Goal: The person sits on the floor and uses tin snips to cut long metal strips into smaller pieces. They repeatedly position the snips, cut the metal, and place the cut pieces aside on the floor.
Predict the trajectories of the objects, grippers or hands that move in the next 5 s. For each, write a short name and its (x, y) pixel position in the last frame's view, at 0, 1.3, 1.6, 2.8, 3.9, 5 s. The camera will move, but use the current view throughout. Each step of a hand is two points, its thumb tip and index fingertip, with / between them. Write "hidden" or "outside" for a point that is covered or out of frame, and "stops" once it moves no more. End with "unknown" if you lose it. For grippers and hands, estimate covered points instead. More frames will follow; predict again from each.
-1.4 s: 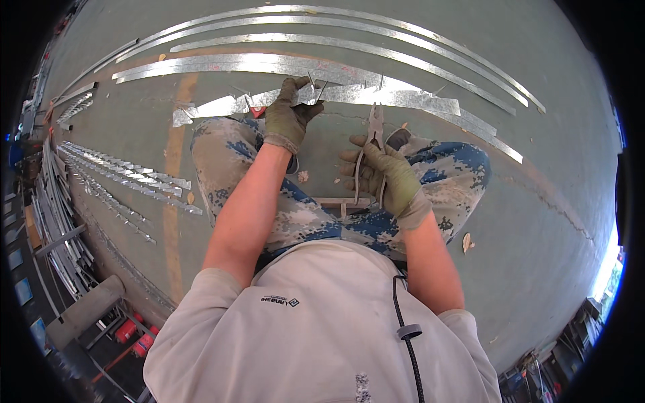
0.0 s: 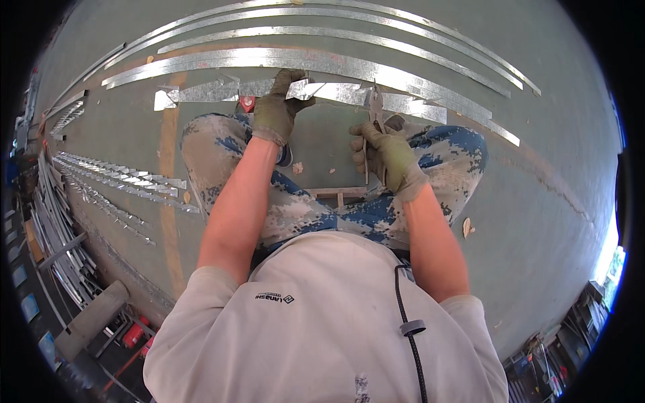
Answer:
metal pliers: (375, 126) (365, 133) (369, 131) (353, 117) (343, 117) (349, 120)
notched metal strip with spikes: (300, 91) (302, 87) (302, 88) (288, 80) (284, 80) (275, 85)
left hand: (288, 70)/(302, 71) (280, 69)/(294, 71) (278, 69)/(294, 71) (307, 58)/(326, 51) (289, 62)/(310, 53) (293, 62)/(307, 52)
right hand: (364, 123)/(356, 130) (357, 138)/(354, 138) (358, 135)/(354, 140) (342, 129)/(340, 126) (339, 130)/(324, 145) (336, 125)/(332, 129)

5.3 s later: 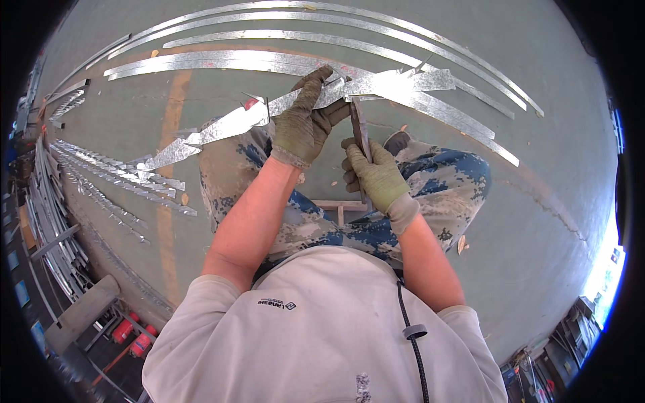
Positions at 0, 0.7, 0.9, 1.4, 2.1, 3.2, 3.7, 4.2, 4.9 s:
metal pliers: (361, 139) (365, 132) (366, 129) (365, 123) (364, 125) (377, 152) (458, 138) (452, 131) (362, 151)
notched metal strip with spikes: (288, 102) (277, 110) (275, 109) (268, 105) (269, 102) (275, 99) (295, 115) (293, 111) (257, 121)
left hand: (312, 83)/(325, 72) (324, 85)/(332, 79) (333, 89)/(338, 85) (331, 88)/(336, 85) (334, 94)/(339, 91) (305, 84)/(315, 76) (290, 105)/(306, 90) (346, 99)/(368, 88) (300, 87)/(319, 76)
right hand: (347, 146)/(342, 149) (355, 148)/(358, 145) (366, 146)/(370, 138) (364, 141)/(367, 130) (365, 147)/(369, 136) (369, 150)/(369, 150) (448, 126)/(445, 126) (440, 123)/(440, 121) (352, 162)/(346, 153)

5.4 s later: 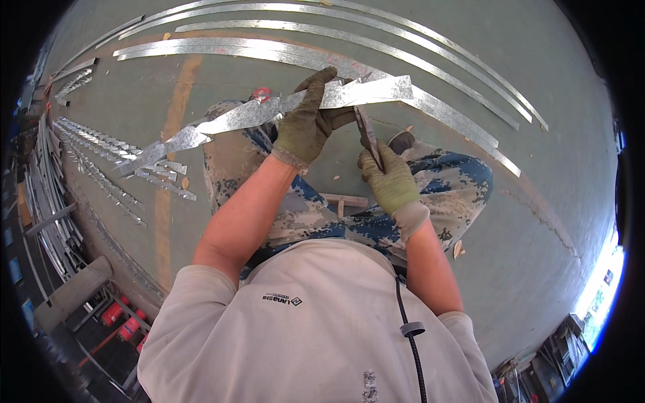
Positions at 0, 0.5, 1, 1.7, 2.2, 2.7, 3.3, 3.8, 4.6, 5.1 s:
metal pliers: (371, 143) (368, 144) (365, 144) (364, 142) (375, 142) (376, 138) (377, 127) (378, 117) (371, 123) (363, 145)
notched metal strip with spikes: (268, 110) (270, 109) (278, 103) (286, 102) (283, 101) (273, 107) (254, 109) (243, 103) (252, 106) (259, 109)
left hand: (314, 81)/(333, 73) (315, 82)/(333, 75) (316, 82)/(334, 77) (320, 86)/(330, 79) (324, 81)/(337, 73) (323, 85)/(336, 77) (339, 86)/(341, 80) (346, 83)/(343, 77) (324, 79)/(329, 69) (311, 82)/(323, 65)
right hand: (363, 155)/(367, 147) (361, 152)/(367, 138) (357, 150)/(362, 156) (357, 149)/(340, 167) (365, 147)/(357, 146) (362, 148)/(361, 148) (368, 145)/(374, 137) (373, 133)/(381, 122) (374, 143)/(380, 135) (354, 148)/(337, 146)

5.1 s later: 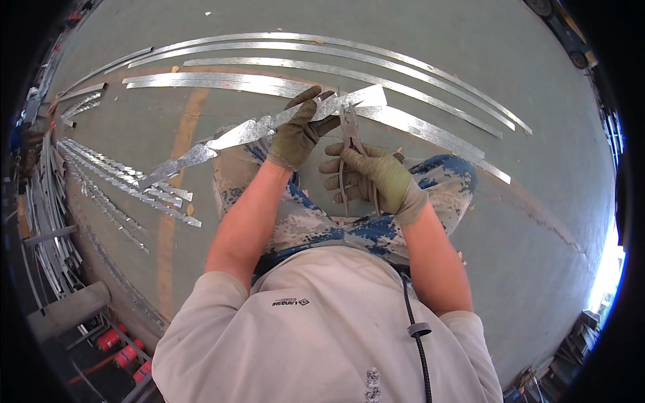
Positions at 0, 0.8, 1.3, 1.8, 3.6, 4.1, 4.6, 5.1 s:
metal pliers: (353, 149) (350, 136) (350, 146) (370, 162) (350, 116) (320, 120) (306, 135) (331, 138)
notched metal strip with spikes: (264, 126) (261, 131) (261, 131) (258, 131) (200, 283) (256, 303) (257, 318) (257, 318)
left hand: (307, 102)/(316, 88) (312, 104)/(324, 94) (316, 105)/(325, 97) (309, 104)/(319, 94) (184, 251)/(182, 245) (235, 309)/(238, 306) (240, 305)/(241, 296) (279, 249)/(284, 250)
right hand: (345, 150)/(331, 153) (337, 138)/(327, 143) (338, 147)/(326, 150) (358, 165)/(350, 163) (336, 117)/(331, 118) (306, 124)/(303, 126) (287, 139)/(290, 139) (312, 136)/(313, 135)

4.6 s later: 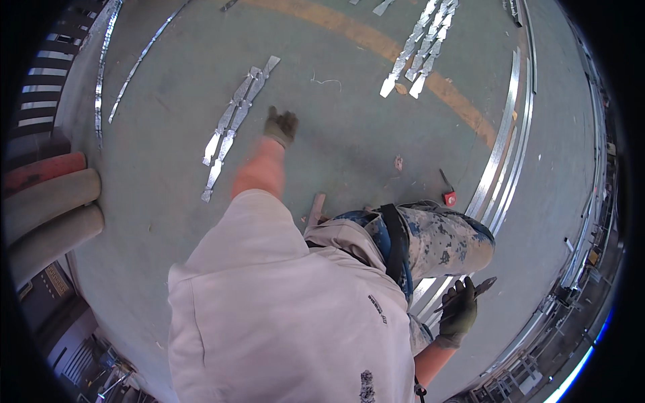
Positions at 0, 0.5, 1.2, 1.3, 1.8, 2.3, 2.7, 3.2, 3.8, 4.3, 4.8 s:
metal pliers: (469, 295) (458, 304) (424, 336) (424, 341) (415, 344) (423, 349) (420, 345) (420, 343) (422, 343) (394, 347) (383, 347)
long flat metal strip: (491, 171) (491, 171) (491, 171) (491, 171) (491, 171) (491, 171) (491, 171) (491, 171) (413, 252) (453, 288) (486, 325)
left hand: (268, 108)/(281, 113) (335, 175)/(333, 181) (471, 143)/(467, 140) (507, 173)/(504, 170) (466, 281)/(463, 274) (421, 269)/(429, 265) (419, 258)/(426, 263) (418, 258)/(424, 261) (417, 258)/(418, 255) (439, 285)/(445, 280) (461, 292)/(469, 290)
right hand: (472, 284)/(467, 276) (466, 297)/(460, 287) (432, 337)/(432, 328) (432, 343)/(433, 333) (425, 341)/(426, 335) (427, 350)/(428, 341) (423, 344)/(421, 335) (424, 343)/(422, 332) (427, 343)/(426, 332) (403, 348)/(403, 342) (391, 350)/(392, 345)

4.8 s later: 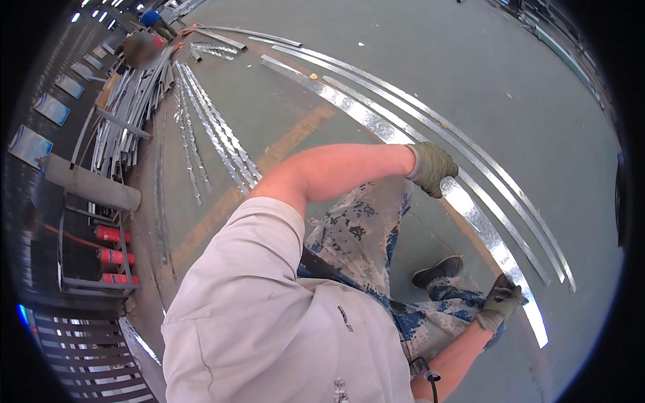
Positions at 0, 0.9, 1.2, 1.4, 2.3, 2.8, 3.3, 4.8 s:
metal pliers: (509, 296) (531, 359) (516, 317) (506, 292) (487, 244) (477, 248) (480, 283) hidden
long flat metal strip: (443, 183) (409, 202) (394, 190) (385, 185) (381, 184) (381, 192) (373, 213) (415, 226)
left hand: (436, 195)/(446, 177) (394, 198)/(419, 185) (367, 178)/(385, 169) (353, 171)/(367, 159) (363, 179)/(373, 156) (427, 226)/(442, 208) (404, 247)/(407, 245) (390, 217)/(396, 209)
right hand: (518, 285)/(513, 282) (540, 345)/(550, 331) (523, 308)/(528, 291) (511, 287)/(511, 268) (483, 234)/(480, 215) (476, 240)/(474, 221) (485, 284)/(484, 257) (492, 307)/(489, 293)

